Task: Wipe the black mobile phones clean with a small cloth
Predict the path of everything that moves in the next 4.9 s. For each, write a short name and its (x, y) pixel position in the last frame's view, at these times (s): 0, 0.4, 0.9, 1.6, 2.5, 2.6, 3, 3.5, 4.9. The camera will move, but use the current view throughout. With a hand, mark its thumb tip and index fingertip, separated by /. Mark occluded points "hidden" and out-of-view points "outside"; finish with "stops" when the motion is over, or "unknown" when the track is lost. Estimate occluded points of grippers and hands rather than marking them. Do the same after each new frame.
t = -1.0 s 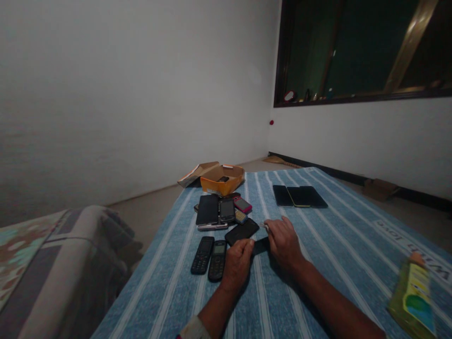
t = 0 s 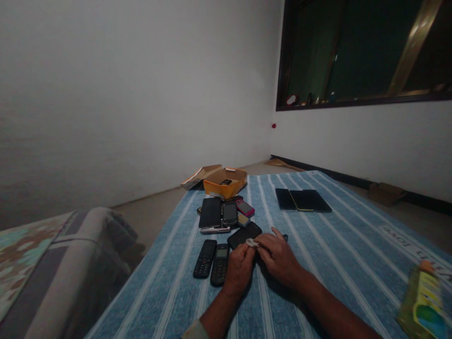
small white cloth: (252, 243) (252, 243) (261, 238) (276, 235) stops
left hand: (254, 245)/(258, 254) (254, 243)/(258, 255) (254, 244)/(261, 248) (255, 244)/(261, 253) (257, 249)/(256, 244) (257, 249)/(256, 243) (254, 252)/(254, 242) (254, 254)/(255, 242) (253, 251)/(255, 246)
right hand: (260, 248)/(252, 250) (257, 250)/(251, 246) (269, 244)/(263, 242) (277, 238)/(272, 238) stops

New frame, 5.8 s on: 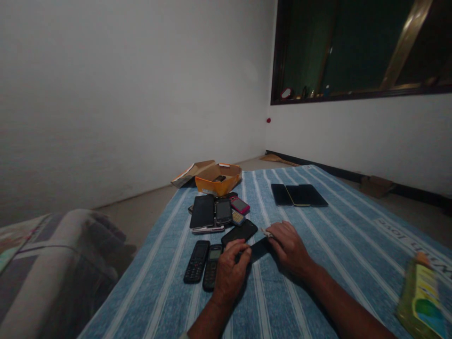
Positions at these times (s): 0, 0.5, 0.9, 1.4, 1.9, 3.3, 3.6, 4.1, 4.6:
black smartphone: (260, 249) (263, 246) (262, 247) (262, 249) (269, 244) (258, 255) (257, 256) (260, 247) (260, 245)
small white cloth: (268, 234) (279, 225) (281, 226) (281, 228) (287, 221) (252, 242) (250, 244) (261, 235) (271, 224)
left hand: (249, 249)/(252, 249) (249, 249)/(253, 250) (249, 249)/(252, 250) (248, 250)/(252, 249) (252, 251)/(257, 249) (256, 249)/(261, 255) (255, 248)/(263, 247) (254, 246)/(260, 240) (251, 244)/(258, 239)
right hand: (270, 238)/(263, 237) (277, 227)/(273, 228) (278, 229)/(276, 233) (277, 232)/(275, 231) (281, 226)/(277, 223) (259, 247)/(251, 248) (258, 248)/(249, 247) (268, 238)/(258, 238) (268, 229)/(262, 229)

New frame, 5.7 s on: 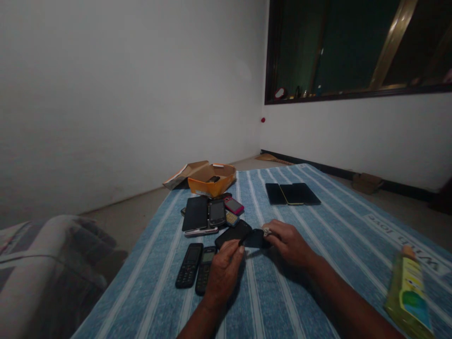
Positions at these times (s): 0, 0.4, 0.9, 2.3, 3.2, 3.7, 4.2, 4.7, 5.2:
black smartphone: (254, 240) (253, 249) (257, 249) (259, 247) (262, 245) (259, 250) (255, 255) (254, 259) (253, 259)
small white cloth: (267, 232) (257, 243) (249, 248) (276, 231) (283, 228) (266, 236) (251, 244) stops
left hand: (243, 247)/(249, 243) (247, 250)/(251, 245) (246, 249)/(253, 251) (247, 249)/(252, 252) (245, 250)/(252, 248) (250, 250)/(258, 249) (252, 249)/(258, 256) stops
right hand: (266, 235)/(263, 241) (260, 244)/(259, 250) (254, 250)/(250, 254) (275, 236)/(267, 232) (277, 230)/(273, 231) (265, 239)/(260, 242) (258, 249)/(250, 248) (250, 255)/(246, 245) (254, 251)/(246, 249)

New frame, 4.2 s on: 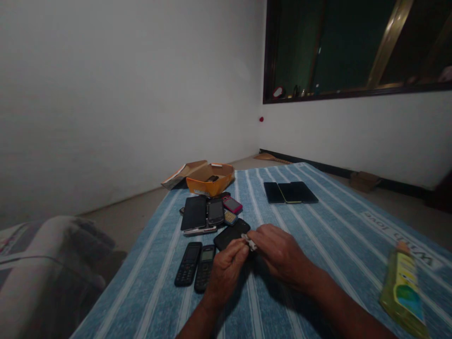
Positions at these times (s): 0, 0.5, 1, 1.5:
small white cloth: (249, 242) (248, 243) (248, 243) (261, 235)
left hand: (250, 247)/(256, 254) (250, 247)/(256, 253) (251, 247)/(258, 250) (249, 244)/(255, 242)
right hand: (256, 246)/(248, 246) (248, 253)/(244, 244) (252, 249)/(245, 247) (262, 237)/(253, 241)

